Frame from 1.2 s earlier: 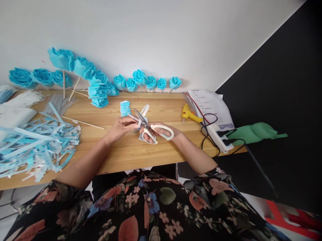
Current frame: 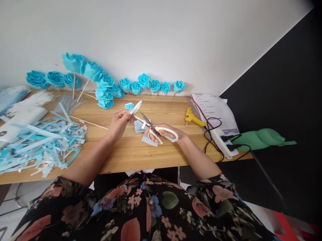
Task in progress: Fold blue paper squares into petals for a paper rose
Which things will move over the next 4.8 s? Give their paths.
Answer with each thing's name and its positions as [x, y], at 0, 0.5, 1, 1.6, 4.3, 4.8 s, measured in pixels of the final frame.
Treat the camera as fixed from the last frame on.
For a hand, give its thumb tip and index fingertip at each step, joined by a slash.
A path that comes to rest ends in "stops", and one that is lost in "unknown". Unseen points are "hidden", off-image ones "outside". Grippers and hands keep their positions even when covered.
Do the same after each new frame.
thin roll of white tape: [136, 108] [142, 111] [145, 114] stops
left hand: [133, 111]/[132, 120] [138, 116]/[136, 126] [142, 122]/[139, 131] [141, 122]/[142, 127] [140, 119]/[141, 124] [139, 118]/[141, 122]

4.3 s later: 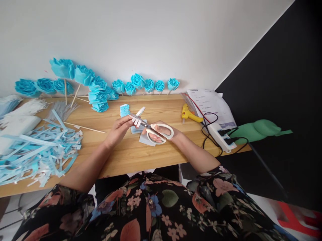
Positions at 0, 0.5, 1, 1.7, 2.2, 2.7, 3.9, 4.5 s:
white-handled scissors: [152, 129] [151, 131] [150, 133] [152, 132] [153, 131] [153, 129] [146, 133] [202, 140]
thin roll of white tape: [140, 113] [139, 114] [135, 113] [135, 113] [136, 112] [137, 112] [123, 109] [167, 118]
left hand: [134, 120]/[137, 125] [134, 119]/[136, 123] [130, 115]/[132, 122] [128, 116]/[135, 122] unknown
right hand: [156, 126]/[145, 135] [151, 134]/[143, 137] [151, 141]/[140, 137] [155, 131]/[145, 139] [156, 130]/[145, 140] [155, 125]/[146, 135] [146, 144]/[137, 133] [202, 138]/[191, 134]

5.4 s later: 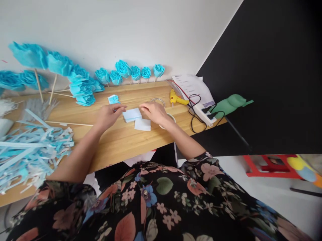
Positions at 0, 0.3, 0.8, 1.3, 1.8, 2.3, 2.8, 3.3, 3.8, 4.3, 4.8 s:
single pale blue paper square: [142, 125] [142, 125] [148, 120] [134, 110] [123, 102] [125, 108] [125, 107] [125, 107] [127, 106] [130, 107] [129, 105]
stack of pale blue paper squares: [132, 115] [133, 115] [139, 123] stops
right hand: [143, 108]/[140, 110] [144, 120]/[145, 122] [152, 117]/[150, 114] [134, 109]/[128, 101] [137, 106]/[131, 101] [133, 109]/[133, 111] [133, 107]/[135, 108] [133, 107]/[135, 106] [132, 109]/[131, 96] [134, 110]/[129, 99] [133, 110]/[130, 99]

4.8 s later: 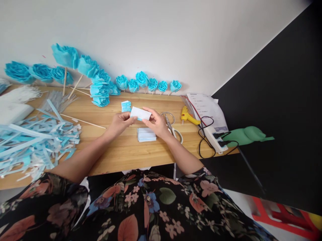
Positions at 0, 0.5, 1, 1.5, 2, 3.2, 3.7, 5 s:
right hand: [143, 120]/[142, 109] [142, 123]/[140, 110] [141, 123]/[139, 111] [141, 123]/[139, 110] [141, 123]/[140, 110] [141, 123]/[137, 124] [143, 118]/[144, 119] [145, 123]/[137, 115]

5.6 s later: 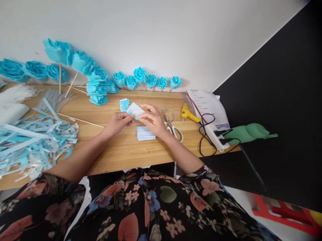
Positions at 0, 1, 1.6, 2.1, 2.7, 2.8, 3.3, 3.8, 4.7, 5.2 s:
single pale blue paper square: [136, 111] [139, 114] [140, 120] [141, 122] [137, 123] [137, 123] [140, 124] [139, 124] [136, 122] [136, 122]
right hand: [139, 118]/[138, 120] [140, 119]/[139, 109] [138, 121]/[136, 113] [140, 117]/[143, 118] [142, 119]/[140, 119] [142, 119]/[140, 118] [140, 117]/[139, 118] [140, 118]/[140, 118] [141, 120]/[136, 117] [139, 120]/[140, 124]

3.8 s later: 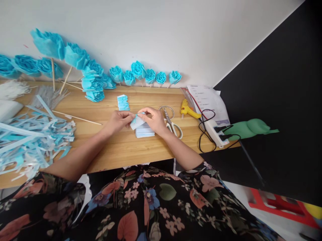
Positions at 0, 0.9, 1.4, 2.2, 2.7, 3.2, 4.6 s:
right hand: [138, 114]/[138, 115] [139, 117]/[134, 114] [137, 117]/[138, 120] [139, 115]/[140, 119] [137, 115]/[139, 120] [138, 117]/[141, 120] [139, 113]/[144, 119]

